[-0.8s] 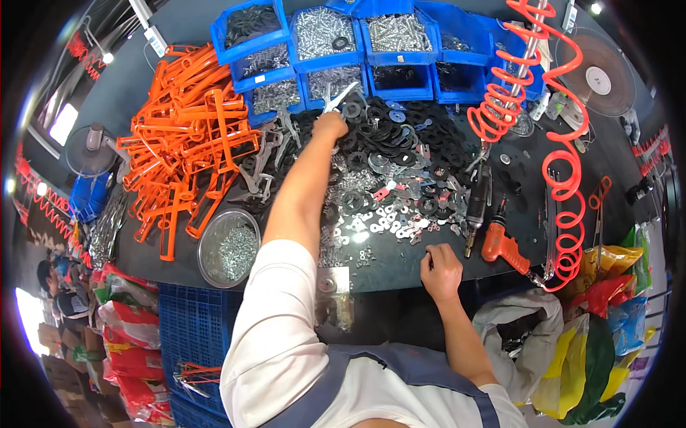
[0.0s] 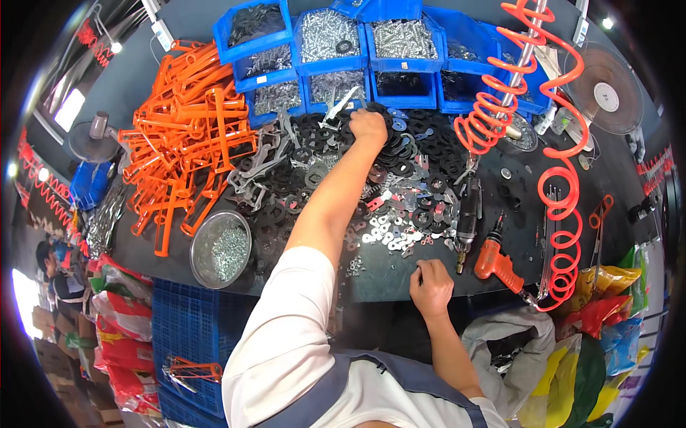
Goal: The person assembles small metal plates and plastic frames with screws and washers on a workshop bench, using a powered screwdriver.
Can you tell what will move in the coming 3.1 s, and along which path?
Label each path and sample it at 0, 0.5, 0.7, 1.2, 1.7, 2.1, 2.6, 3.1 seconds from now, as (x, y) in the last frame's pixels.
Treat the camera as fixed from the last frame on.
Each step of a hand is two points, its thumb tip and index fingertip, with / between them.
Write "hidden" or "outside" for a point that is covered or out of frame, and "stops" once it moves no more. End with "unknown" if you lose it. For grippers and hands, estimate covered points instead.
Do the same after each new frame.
silver metal lever handle: hidden (300, 122) (274, 132) (295, 334) (281, 353) (290, 361) (302, 356) (286, 319)
small metal fastener: hidden hidden hidden hidden hidden hidden (313, 300) (306, 334)
left hand: (377, 125)/(368, 121) (277, 106)/(278, 112) (246, 123)/(249, 127) (287, 328)/(289, 315) (284, 341)/(265, 308) (292, 356)/(276, 324) (290, 333)/(283, 317) (306, 337)/(295, 323)
right hand: (422, 269)/(421, 264) (420, 268)/(419, 264) (420, 269)/(419, 264) (310, 357)/(322, 352) (308, 312)/(312, 313) (337, 253)/(337, 247) (317, 297)/(316, 292) (314, 336)/(314, 331)

